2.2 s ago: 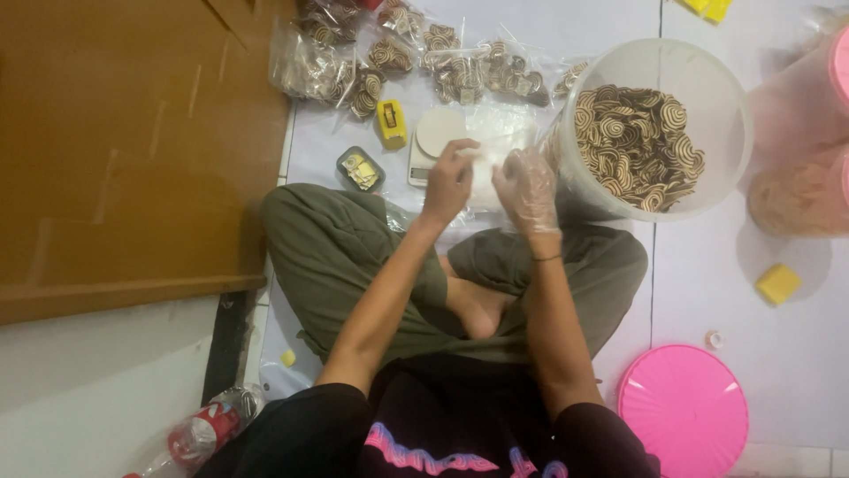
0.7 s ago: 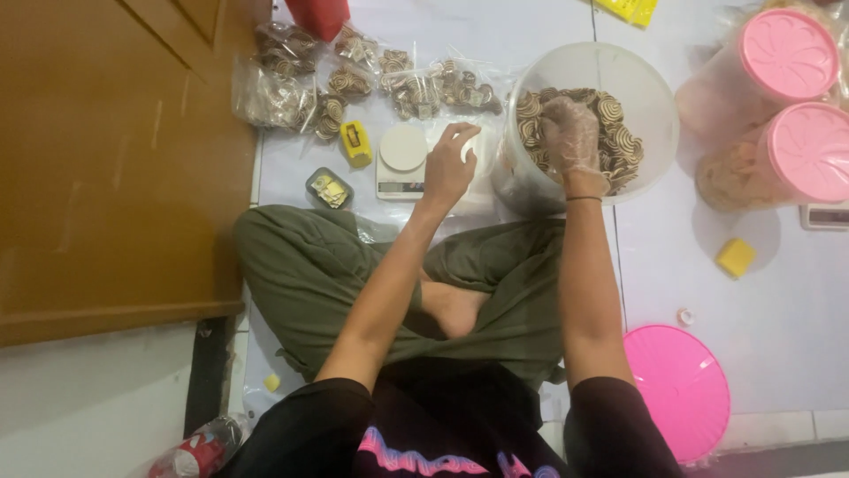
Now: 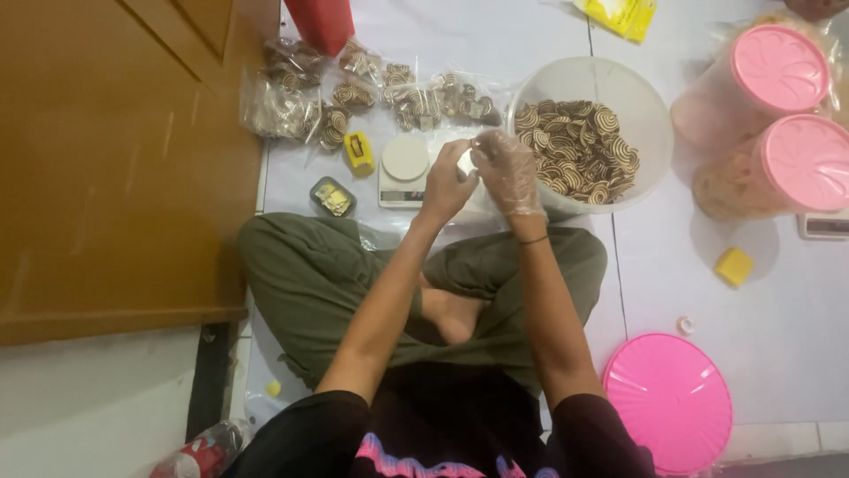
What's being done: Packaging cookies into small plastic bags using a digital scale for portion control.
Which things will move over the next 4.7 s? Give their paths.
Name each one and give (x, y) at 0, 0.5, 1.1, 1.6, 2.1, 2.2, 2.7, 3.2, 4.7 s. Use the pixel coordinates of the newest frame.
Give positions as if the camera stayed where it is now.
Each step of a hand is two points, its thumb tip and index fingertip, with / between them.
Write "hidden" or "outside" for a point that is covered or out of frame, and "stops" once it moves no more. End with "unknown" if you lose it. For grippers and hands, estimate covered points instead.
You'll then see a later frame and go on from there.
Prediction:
small clear plastic bag: (466, 165) (462, 161) (457, 171) (462, 169) (462, 152) (462, 151) (468, 154) (490, 163) (476, 171)
left hand: (474, 175)/(475, 147) (475, 169)/(466, 137) (456, 174)/(462, 145) (461, 172)/(468, 147) (461, 157)/(470, 127) (461, 157)/(468, 125) (470, 162)/(476, 132) (493, 165)/(500, 132) (474, 175)/(486, 145)
right hand: (472, 149)/(475, 139) (473, 153)/(476, 140) (530, 143)/(535, 127) (531, 166)/(536, 159) (525, 168)/(535, 150) (520, 167)/(529, 151) (549, 127)/(554, 114) (493, 160)/(490, 149) (551, 168)/(550, 165)

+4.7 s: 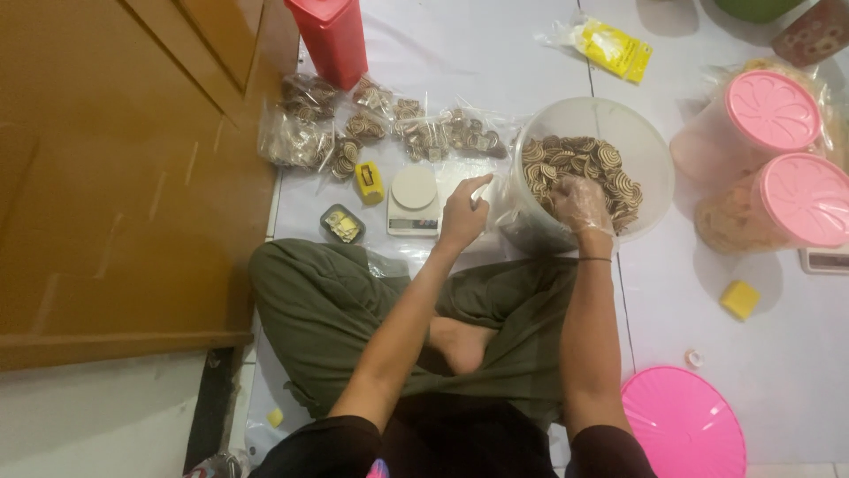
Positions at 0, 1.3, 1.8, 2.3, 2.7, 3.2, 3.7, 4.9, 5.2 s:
small clear plastic bag: (482, 200) (475, 193) (472, 196) (474, 187) (478, 190) (486, 196) (482, 202) (449, 198) (449, 205)
handful of spiral cookies: hidden hidden hidden hidden (563, 166) (498, 191) (490, 194) hidden hidden
left hand: (480, 205)/(491, 176) (475, 197)/(486, 164) (475, 199)/(482, 163) (474, 187)/(478, 155) (482, 192)/(486, 156) (481, 192)/(496, 153) (476, 203)/(491, 163) (451, 204)/(454, 162) (449, 214)/(457, 177)
right hand: (553, 198)/(552, 196) (534, 199)/(539, 183) (538, 195)/(541, 186) (562, 178)/(561, 175) (547, 161)/(547, 144) (494, 193)/(489, 186) (494, 202)/(481, 195) (481, 221)/(486, 214) (481, 216)/(483, 219)

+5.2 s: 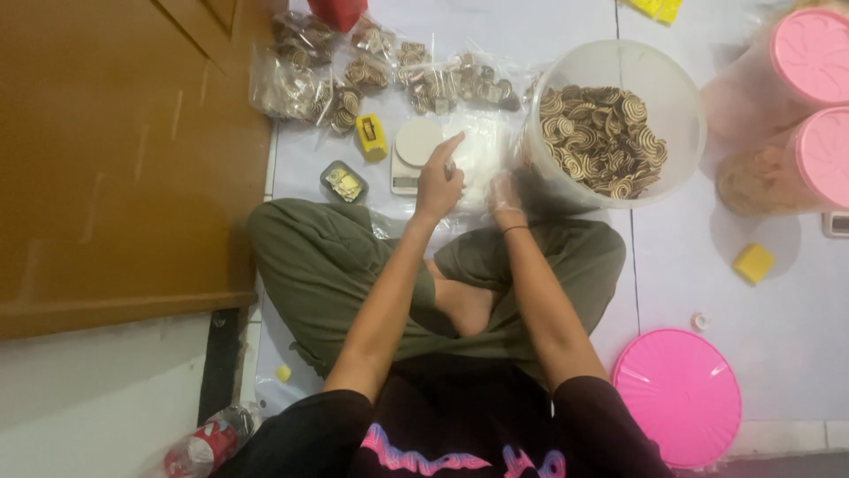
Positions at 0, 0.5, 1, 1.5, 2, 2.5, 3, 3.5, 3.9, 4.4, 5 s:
small clear plastic bag: (455, 166) (458, 168) (469, 166) (477, 171) (480, 175) (482, 173) (490, 171) (477, 168) (474, 168) (476, 170) (484, 166)
handful of spiral cookies: hidden hidden hidden hidden hidden (558, 151) (510, 139) hidden hidden hidden hidden
left hand: (455, 175)/(465, 134) (456, 174)/(465, 131) (466, 169)/(477, 128) (473, 172)/(485, 132) (478, 176)/(490, 133) (479, 177)/(494, 133) (490, 178)/(500, 133) (473, 174)/(483, 130) (474, 176)/(482, 131) (475, 176)/(484, 131) (483, 168)/(488, 122)
right hand: (489, 176)/(491, 179) (486, 161)/(477, 153) (554, 150)/(566, 137) (549, 162)/(556, 150) (541, 171)/(536, 163) (545, 165)/(545, 156) (504, 141)/(508, 118) (554, 132)/(565, 110) (546, 168)/(550, 149) (561, 138)/(553, 130) (497, 136)/(500, 118)

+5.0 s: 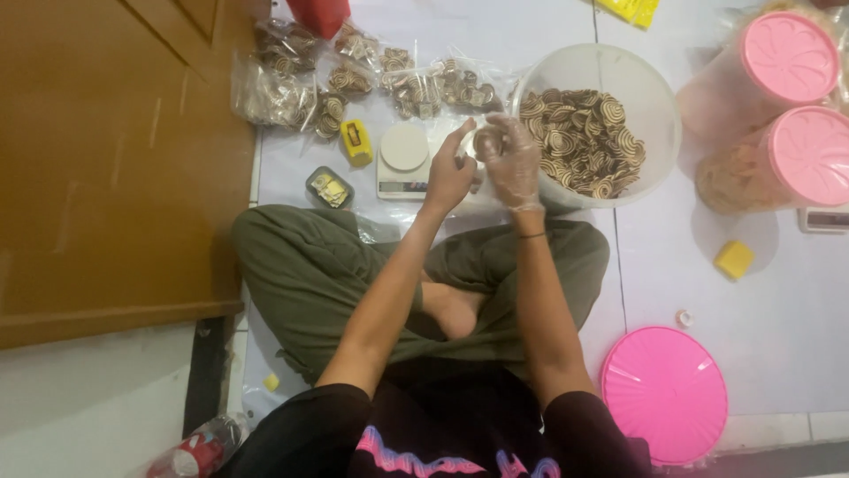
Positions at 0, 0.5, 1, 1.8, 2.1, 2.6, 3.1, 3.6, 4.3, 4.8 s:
small clear plastic bag: (470, 165) (455, 163) (461, 161) (459, 166) (459, 163) (457, 165) (461, 165) (449, 164) (454, 171) (457, 171)
left hand: (469, 166)/(473, 120) (460, 164)/(462, 125) (459, 164)/(468, 121) (457, 164)/(462, 128) (458, 161)/(462, 126) (457, 165)/(461, 129) (460, 170)/(469, 124) (450, 169)/(455, 126) (452, 171)/(459, 131) (457, 178)/(465, 132)
right hand: (482, 134)/(485, 116) (546, 111)/(539, 106) (528, 156)/(535, 137) (513, 155)/(515, 137) (528, 142)/(518, 136) (519, 117)/(518, 108) (470, 145)/(474, 129) (538, 167)/(545, 138) (547, 113)/(536, 109) (486, 148)/(472, 145)

